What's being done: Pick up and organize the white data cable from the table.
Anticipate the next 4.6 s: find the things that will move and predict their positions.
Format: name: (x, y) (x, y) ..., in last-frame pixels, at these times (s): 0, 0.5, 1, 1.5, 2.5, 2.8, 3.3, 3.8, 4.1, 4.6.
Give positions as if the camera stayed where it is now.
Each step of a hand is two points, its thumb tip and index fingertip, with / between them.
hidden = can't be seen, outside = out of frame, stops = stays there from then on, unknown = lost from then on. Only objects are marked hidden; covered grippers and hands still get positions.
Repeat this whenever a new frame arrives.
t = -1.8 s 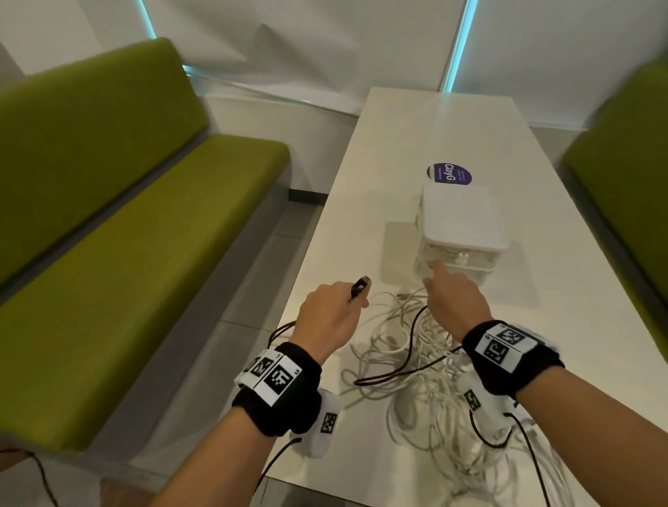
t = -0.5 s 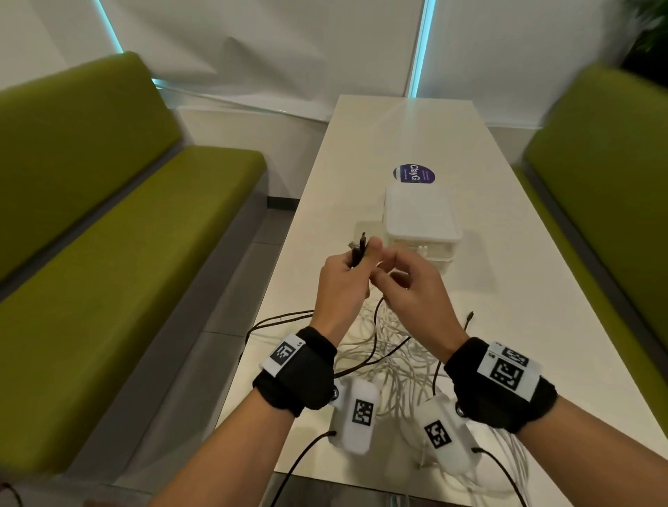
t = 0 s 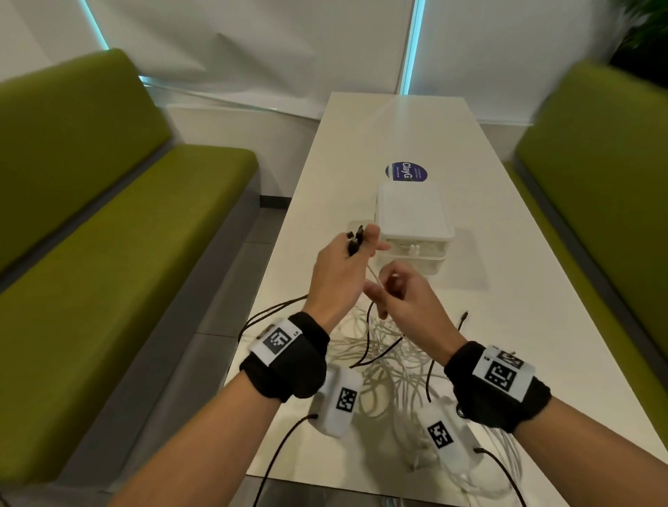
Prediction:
bunch of black and white USB cables: (356, 241) (337, 189) (363, 273) (326, 258) (316, 258) (290, 252) (282, 251) (349, 274) (336, 286) (338, 299)
tangle of white data cables: (395, 371) (401, 371) (406, 381) (405, 378) (397, 370) (398, 369) (402, 367) (407, 377) stops
black data cable: (371, 350) (375, 346) (363, 355) (362, 350) (357, 347) (355, 349) (360, 342) (356, 342) (350, 349) (347, 351)
left hand: (375, 224)/(390, 247) (369, 169)/(369, 233) (372, 274)/(352, 290) (344, 247)/(342, 276) (342, 243)/(322, 282) (319, 234)/(303, 278) (299, 239)/(303, 266) (366, 265)/(374, 259) (352, 280)/(345, 305) (352, 296)/(342, 315)
right hand: (364, 280)/(380, 289) (381, 282)/(419, 307) (365, 281)/(388, 303) (377, 295)/(406, 324) (375, 285)/(402, 309) (367, 278)/(396, 301) (375, 283)/(404, 305) (354, 284)/(365, 289) (362, 297)/(363, 298) (351, 305)/(335, 286)

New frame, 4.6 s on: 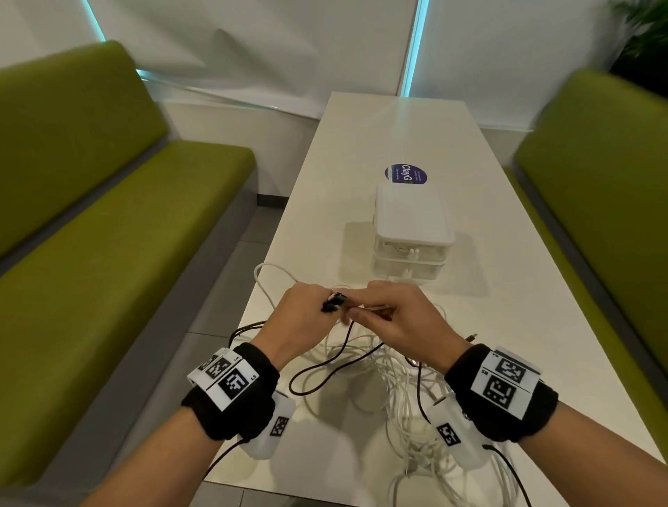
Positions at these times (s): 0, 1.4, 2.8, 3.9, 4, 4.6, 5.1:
bunch of black and white USB cables: (334, 303) (342, 286) (321, 282) (146, 285) (150, 284) (308, 297) (390, 358)
tangle of white data cables: (402, 389) (405, 385) (391, 364) stops
black data cable: (342, 358) (365, 333) (328, 339) (328, 339) (328, 339) (374, 330) (395, 331)
left hand: (349, 301)/(338, 320) (343, 284)/(350, 301) (315, 279)/(324, 281) (147, 281)/(146, 294) (157, 277)/(154, 295) (332, 284)/(321, 337) (416, 353)/(392, 394)
right hand: (348, 310)/(332, 290) (373, 295)/(369, 299) (363, 303)/(363, 286) (321, 320)/(322, 308) (321, 321)/(324, 310) (396, 324)/(393, 327) (412, 449)/(424, 444)

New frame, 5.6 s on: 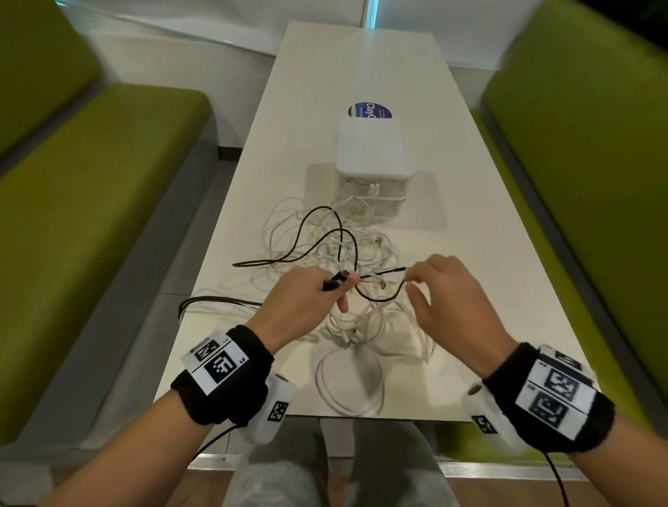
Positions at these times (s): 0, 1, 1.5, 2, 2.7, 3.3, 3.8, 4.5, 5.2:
bunch of black and white USB cables: (335, 281) (330, 258) (310, 242) (239, 209) (286, 244) (270, 214) (196, 168) (315, 248) (191, 193)
tangle of white data cables: (355, 287) (334, 285) (336, 291) (337, 272) (342, 284) (337, 275) (345, 255) (354, 274) (342, 270)
black data cable: (339, 246) (295, 220) (295, 220) (295, 220) (313, 232) (319, 238) (329, 252) (342, 246) (343, 241)
left hand: (360, 270)/(343, 310) (375, 273)/(369, 269) (339, 232)/(343, 265) (252, 181)/(299, 235) (305, 236)/(315, 245) (286, 206)/(285, 237) (210, 138)/(239, 170) (295, 250)/(315, 250) (210, 175)/(227, 192)
right hand: (408, 287)/(407, 283) (350, 245)/(357, 245) (347, 232)/(343, 221) (316, 297)/(314, 309) (341, 260)/(361, 281) (345, 256)/(360, 276) (359, 228)/(365, 244) (349, 271)/(349, 275) (339, 265)/(351, 277)

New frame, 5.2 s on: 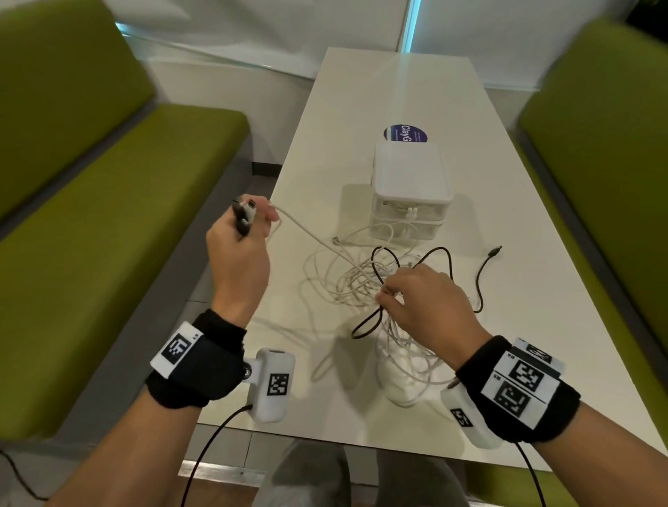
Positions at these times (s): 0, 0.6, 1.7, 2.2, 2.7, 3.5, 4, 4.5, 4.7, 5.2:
bunch of black and white USB cables: (243, 216) (241, 211) (317, 254) (359, 290) (342, 262) (338, 278) (311, 257) (326, 270) (314, 268) (271, 244)
tangle of white data cables: (376, 293) (374, 293) (379, 302) (396, 314) (385, 295) (371, 297) (394, 282) (381, 274) (380, 269) (360, 275)
black data cable: (391, 272) (394, 273) (399, 275) (403, 272) (399, 238) (404, 250) (407, 244) (401, 250) (396, 258) (387, 256)
left hand: (261, 200)/(277, 216) (247, 201)/(257, 197) (309, 253)/(329, 263) (334, 294)/(372, 271) (323, 268)/(348, 262) (321, 284)/(339, 276) (318, 252)/(324, 268) (323, 270)/(335, 276) (318, 263)/(325, 277) (276, 238)/(289, 248)
right hand: (377, 290)/(387, 302) (379, 289)/(398, 308) (372, 299)/(389, 311) (371, 294)/(388, 306) (375, 261)/(388, 265) (369, 318)/(375, 273) (426, 283)/(420, 264) (358, 292)/(375, 257) (362, 299)/(370, 274) (377, 285)/(364, 281)

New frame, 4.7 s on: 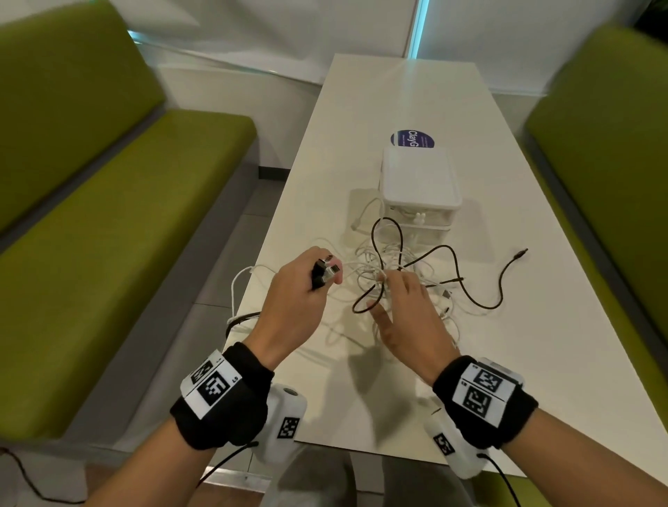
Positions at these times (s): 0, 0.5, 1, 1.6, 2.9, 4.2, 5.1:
bunch of black and white USB cables: (324, 273) (281, 249) (261, 240) (332, 269) (339, 269) (195, 235) (255, 233)
tangle of white data cables: (388, 274) (368, 280) (369, 280) (388, 286) (381, 304) (345, 307) (345, 307)
black data cable: (405, 263) (395, 261) (394, 262) (403, 261) (378, 267) (320, 297) (320, 297)
left hand: (327, 268)/(335, 282) (286, 242)/(300, 253) (268, 235)/(282, 243) (315, 271)/(360, 228) (339, 270)/(353, 284) (182, 240)/(195, 236) (270, 210)/(301, 247)
right hand: (370, 304)/(378, 279) (385, 290)/(373, 286) (380, 295)/(373, 283) (373, 288)/(375, 297) (395, 280)/(387, 280) (306, 268)/(309, 256) (315, 266)/(310, 275)

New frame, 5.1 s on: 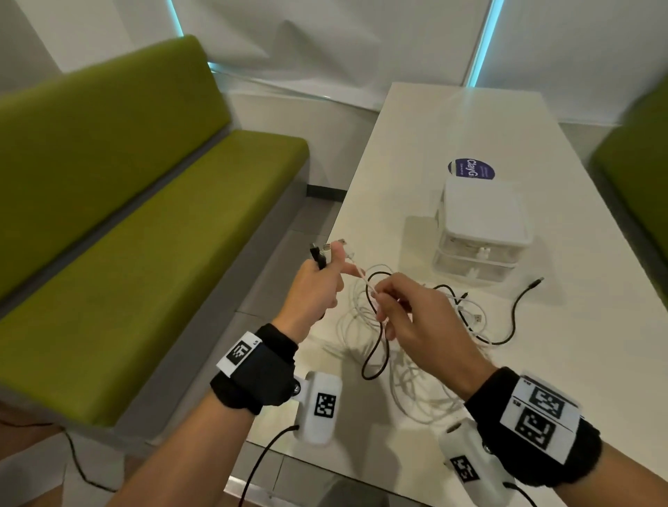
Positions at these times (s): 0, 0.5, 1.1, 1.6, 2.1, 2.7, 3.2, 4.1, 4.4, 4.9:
bunch of black and white USB cables: (322, 257) (384, 274) (373, 236) (383, 245) (449, 297) (442, 320) (318, 251) (377, 264) (446, 331) (379, 276)
tangle of white data cables: (407, 340) (436, 362) (439, 353) (465, 327) (444, 305) (434, 309) (436, 322) (442, 327) (448, 314) (439, 327)
black data cable: (381, 329) (406, 343) (425, 332) (462, 318) (448, 269) (437, 296) (438, 344) (432, 353) (445, 369) (446, 366)
left hand: (339, 237)/(364, 275) (417, 257)/(434, 287) (399, 213)/(439, 277) (423, 227)/(426, 286) (458, 301)/(469, 259) (459, 333)/(453, 354) (338, 259)/(360, 269) (396, 244)/(419, 267) (424, 339)/(467, 301) (378, 279)/(391, 299)
right hand: (380, 296)/(376, 305) (417, 312)/(412, 316) (454, 300)/(483, 325) (504, 236)/(507, 269) (462, 303)/(443, 292) (441, 344)/(433, 339) (469, 313)/(474, 328) (466, 338)/(475, 355) (454, 338)/(455, 352) (493, 338)/(472, 325)

